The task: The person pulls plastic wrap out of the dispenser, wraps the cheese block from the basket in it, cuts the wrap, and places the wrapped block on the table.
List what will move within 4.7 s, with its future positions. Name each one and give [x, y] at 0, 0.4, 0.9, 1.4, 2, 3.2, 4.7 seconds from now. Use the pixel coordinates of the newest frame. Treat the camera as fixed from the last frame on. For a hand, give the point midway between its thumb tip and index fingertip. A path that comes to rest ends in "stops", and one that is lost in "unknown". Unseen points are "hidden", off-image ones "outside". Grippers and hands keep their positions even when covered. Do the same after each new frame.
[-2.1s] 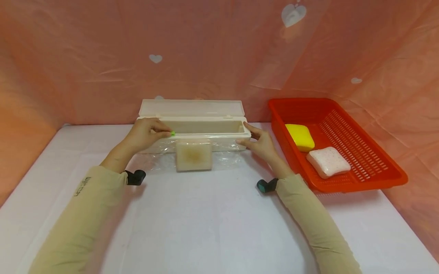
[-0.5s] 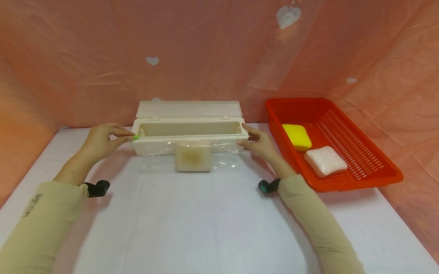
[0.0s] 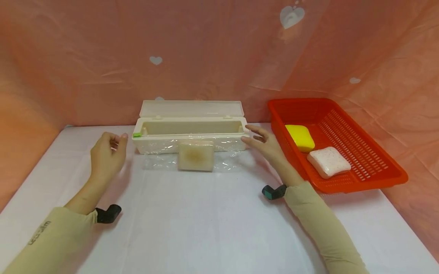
white speckled cheese block: [196, 155] [196, 155] [196, 156] [196, 156] [197, 167] [198, 183] [198, 183]
clear plastic wrap sheet: [195, 155] [195, 155] [195, 155] [195, 156] [197, 166] [199, 189] [200, 196]
left hand: [122, 139] [154, 164] [176, 171] [179, 171] [178, 171] [183, 163] [192, 169]
right hand: [241, 132] [214, 138] [199, 141] [195, 147] [201, 159] [202, 160] [203, 164]

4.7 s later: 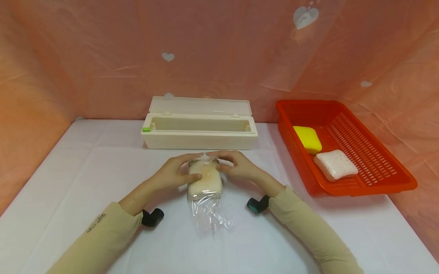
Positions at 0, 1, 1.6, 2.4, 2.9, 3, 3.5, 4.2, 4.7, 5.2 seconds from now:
clear plastic wrap sheet: [206, 192] [207, 195] [207, 186] [207, 176] [206, 180] [206, 180] [206, 180] [206, 178] [205, 175] [200, 172]
left hand: [198, 165] [195, 177] [194, 177] [200, 170] [199, 175] [198, 173] [197, 175] [204, 191] [208, 182] [189, 165]
right hand: [209, 161] [216, 175] [210, 178] [207, 174] [208, 176] [208, 175] [216, 172] [220, 175] [214, 166] [211, 162]

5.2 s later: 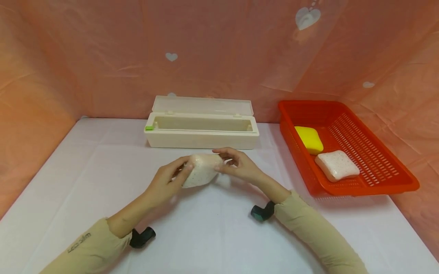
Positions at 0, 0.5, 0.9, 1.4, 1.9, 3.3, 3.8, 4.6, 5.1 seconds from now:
white speckled cheese block: [202, 170] [198, 168] [188, 168] [163, 165] [134, 166] [69, 168] [60, 170] [65, 170] [59, 170]
clear plastic wrap sheet: [202, 170] [198, 168] [188, 168] [163, 165] [134, 166] [69, 168] [60, 170] [65, 170] [59, 170]
left hand: [191, 163] [180, 157] [175, 165] [149, 163] [118, 163] unknown
right hand: [212, 160] [208, 156] [199, 157] [180, 162] [152, 168] [88, 171] [78, 178] [101, 174] [131, 167]

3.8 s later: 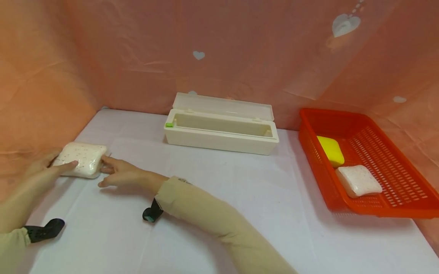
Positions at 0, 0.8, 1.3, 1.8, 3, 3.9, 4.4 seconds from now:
right hand: [96, 169] [120, 167] [148, 163] [176, 156] [225, 133] [248, 132] [248, 137]

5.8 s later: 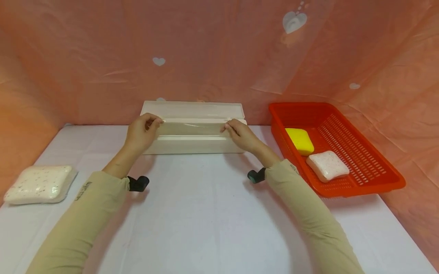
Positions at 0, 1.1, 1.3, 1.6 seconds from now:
clear plastic wrap sheet: [193, 128] [197, 120] [196, 118] [195, 113]
left hand: [158, 120] [153, 105] [151, 101] [149, 93]
right hand: [220, 130] [234, 114] [234, 109] [236, 101]

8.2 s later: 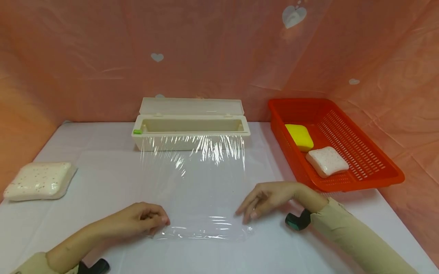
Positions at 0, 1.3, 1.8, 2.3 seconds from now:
left hand: [162, 223] [130, 171] [146, 172] [150, 175]
right hand: [243, 216] [235, 214] [247, 229] [260, 174]

